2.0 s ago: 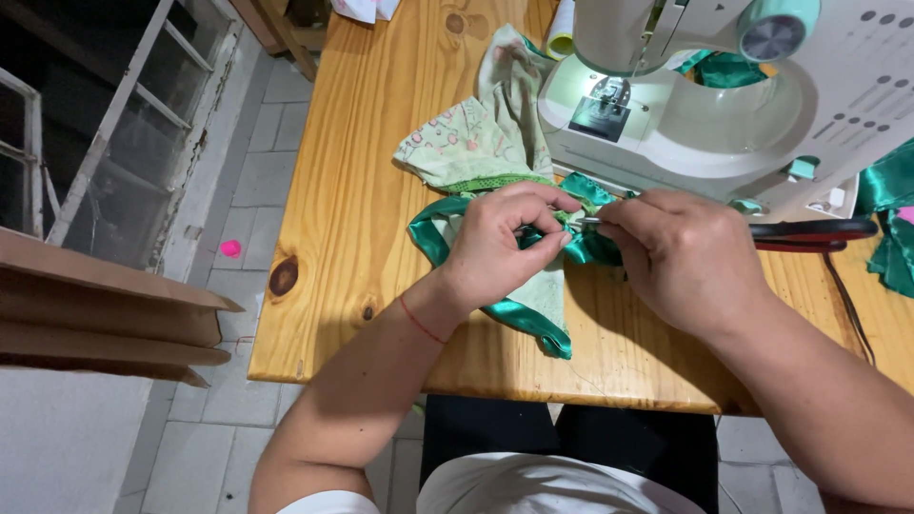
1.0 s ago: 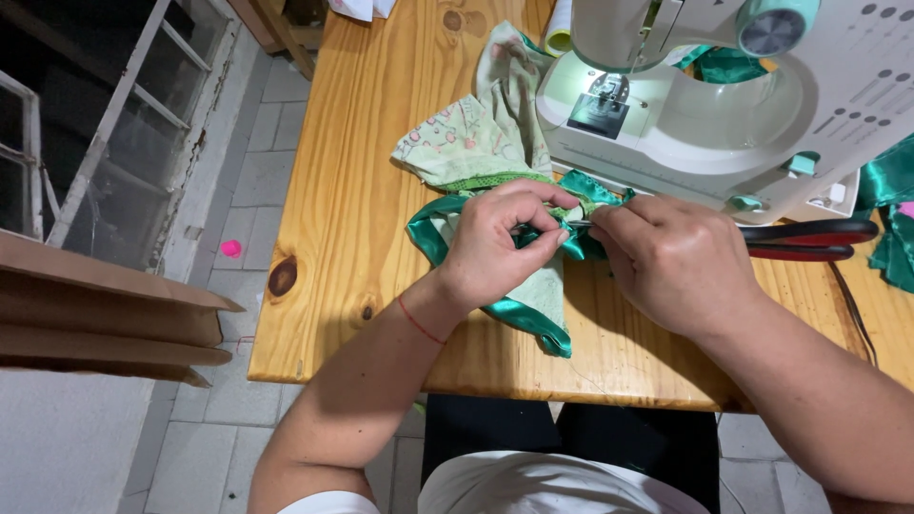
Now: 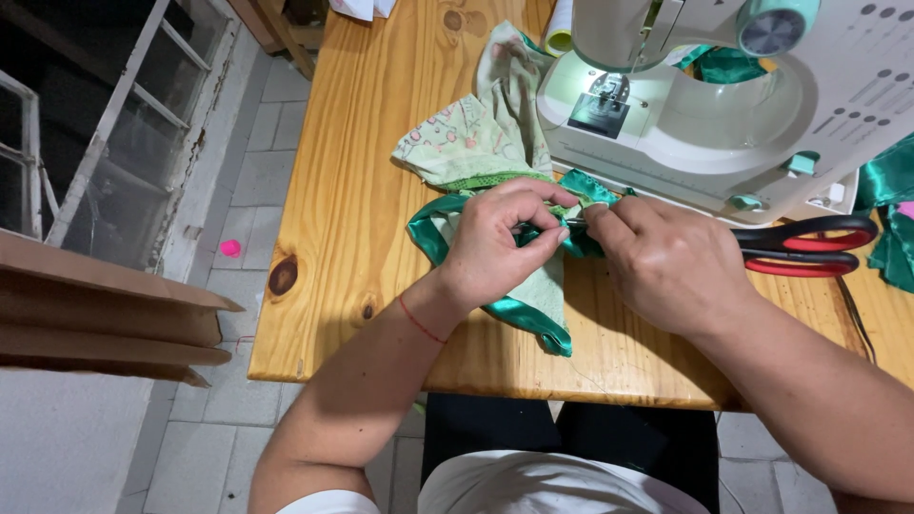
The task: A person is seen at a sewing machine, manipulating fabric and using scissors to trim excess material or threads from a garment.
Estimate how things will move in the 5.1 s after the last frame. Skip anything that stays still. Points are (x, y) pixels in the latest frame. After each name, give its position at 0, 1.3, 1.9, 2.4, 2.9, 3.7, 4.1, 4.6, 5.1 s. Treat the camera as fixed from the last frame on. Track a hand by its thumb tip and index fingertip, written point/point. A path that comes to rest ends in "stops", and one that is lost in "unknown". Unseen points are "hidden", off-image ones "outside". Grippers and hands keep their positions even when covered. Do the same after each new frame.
scissors with black and red handles: (757, 243) (763, 243) (755, 242) (751, 235) (744, 229) (744, 233) (744, 235) (671, 227) (685, 238)
left hand: (566, 227)/(553, 239) (556, 247)/(538, 251) (556, 251)/(542, 253) (553, 248)/(539, 251) (553, 246)/(536, 247) (551, 250)/(533, 250) (552, 252)/(540, 251) (564, 257)/(551, 257) (570, 251)/(562, 250)
right hand: (616, 229)/(596, 217) (615, 226)/(607, 227) (610, 230)/(597, 226) (613, 236)/(595, 226) (616, 231)/(602, 230) (615, 234)/(600, 230) (613, 237)/(598, 229) (595, 229)/(607, 171) (608, 217)/(602, 197)

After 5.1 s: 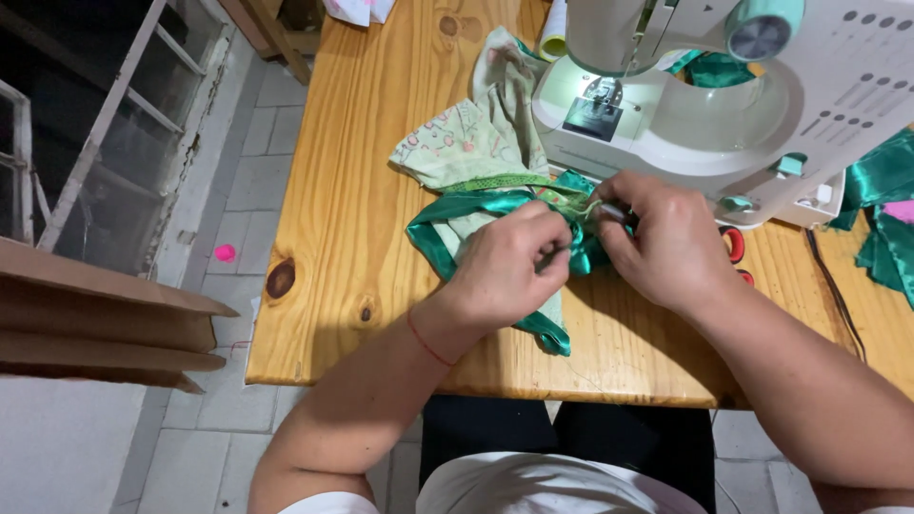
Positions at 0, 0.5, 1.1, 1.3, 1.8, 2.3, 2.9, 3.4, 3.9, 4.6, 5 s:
scissors with black and red handles: (678, 240) (672, 245) (677, 236) (680, 235) (743, 232) (748, 248) (746, 246) (742, 241) (739, 238) (750, 253) (747, 257)
left hand: (566, 253)/(558, 253) (567, 240)/(562, 227) (569, 244)/(563, 247) (579, 253)/(573, 258) (562, 237)/(549, 246) (561, 238)/(542, 248) (559, 239)/(544, 249) (560, 239)/(543, 250) (558, 240)/(545, 251) (552, 254)/(536, 254) (551, 255)/(532, 255)
right hand: (603, 220)/(598, 201) (578, 230)/(579, 223) (594, 218)/(595, 192) (600, 217)/(613, 187) (619, 212)/(593, 182) (600, 233)/(597, 230) (603, 234)/(591, 228) (597, 230)/(593, 232) (612, 235)/(589, 236) (600, 234)/(602, 234) (599, 240)/(600, 237)

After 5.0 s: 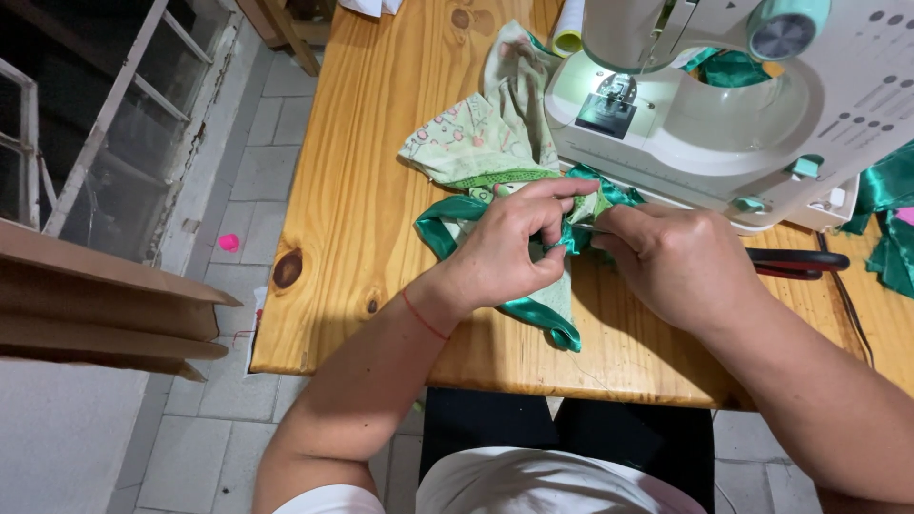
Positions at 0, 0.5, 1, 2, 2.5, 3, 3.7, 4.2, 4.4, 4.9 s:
green patterned garment with satin trim: (506, 168) (506, 169) (506, 172) (532, 161) (523, 192) (529, 175) (516, 166) (504, 157) stops
scissors with black and red handles: (757, 257) (755, 247) (763, 250) (686, 252) (691, 246) (696, 254) (691, 260) (681, 245) stops
left hand: (559, 251)/(541, 249) (558, 253)/(543, 253) (556, 254)/(542, 255) (565, 233)/(563, 193) (446, 200)/(458, 188) (463, 180)/(478, 148) (558, 227)/(573, 212) (571, 224)/(567, 207) (567, 215)/(570, 209) (571, 225)/(571, 215)
right hand: (607, 236)/(609, 234) (608, 231)/(605, 228) (615, 214)/(620, 194) (595, 232)/(590, 206) (599, 231)/(595, 230) (603, 246)/(596, 227) (574, 248)/(590, 225) (586, 231)/(589, 219) (592, 227)/(590, 216) (589, 221)/(586, 210)

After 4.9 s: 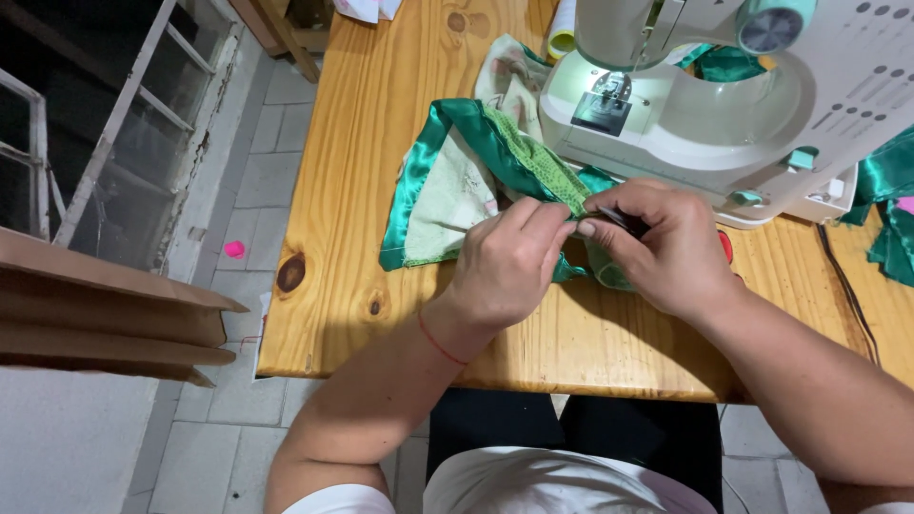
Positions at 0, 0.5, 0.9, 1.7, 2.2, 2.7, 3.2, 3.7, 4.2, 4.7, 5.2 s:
scissors with black and red handles: (678, 240) (690, 236) (697, 240) (766, 235) (759, 230) (754, 233) (684, 245) (685, 248) (672, 243) (676, 238) (682, 232)
left hand: (568, 225)/(568, 214) (588, 250)/(567, 249) (587, 250)/(573, 254) (568, 231)/(555, 246) (566, 231)/(552, 247) (565, 234)/(550, 251) (573, 256)/(562, 255) (551, 243)/(562, 220) (566, 221)/(566, 220) (568, 220)/(562, 229) (583, 245)/(570, 250)
right hand: (586, 221)/(583, 210) (603, 204)/(603, 186) (597, 203)/(621, 145) (618, 222)/(613, 219) (615, 220)/(599, 208) (622, 227)/(610, 224) (586, 231)/(587, 172) (587, 239)/(588, 221) (587, 230)/(578, 219) (594, 212)/(589, 206) (594, 205)/(592, 197)

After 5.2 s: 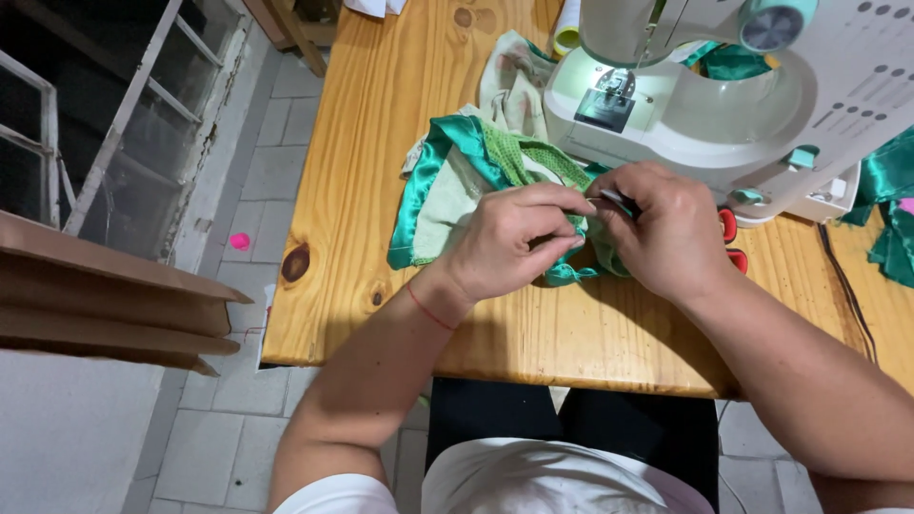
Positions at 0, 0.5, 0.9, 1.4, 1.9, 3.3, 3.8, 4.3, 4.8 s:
scissors with black and red handles: (683, 227) (699, 227) (715, 228) (742, 232) (739, 229) (738, 223) (700, 237) (725, 233) (746, 235)
left hand: (584, 238)/(571, 243) (566, 224)/(558, 228) (556, 213)/(547, 220) (559, 216)/(544, 225) (557, 216)/(543, 226) (558, 222)/(551, 222) (551, 231)/(537, 235) (541, 227)/(526, 232) (546, 229)/(529, 239)
right hand: (596, 199)/(594, 191) (608, 196)/(622, 131) (616, 209)/(604, 197) (605, 215)/(594, 207) (624, 217)/(583, 195) (610, 221)/(582, 200) (600, 204)/(613, 162) (623, 213)/(611, 143) (599, 217)/(599, 215)

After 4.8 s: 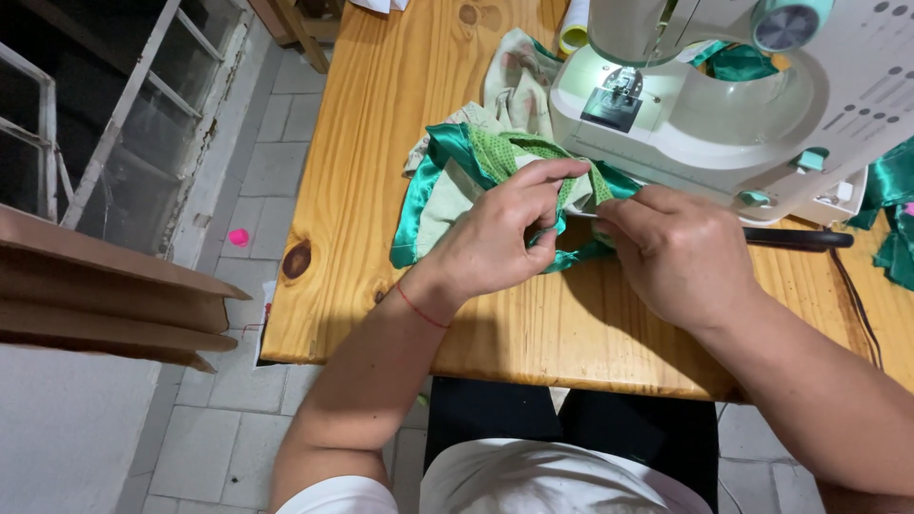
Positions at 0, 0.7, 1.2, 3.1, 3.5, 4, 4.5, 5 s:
green patterned garment with satin trim: (500, 157) (500, 157) (501, 158) (523, 109) (516, 154) (519, 141) (515, 154) (503, 151)
scissors with black and red handles: (754, 237) (748, 238) (747, 237) (702, 189) (669, 209) (677, 197) (664, 203) (777, 249)
right hand: (604, 217)/(605, 215) (599, 212)/(599, 209) (611, 221)/(594, 209) (673, 186)/(664, 184) (628, 217)/(627, 211) (641, 195)/(635, 186) (632, 203)/(625, 180) (659, 193)/(653, 132)

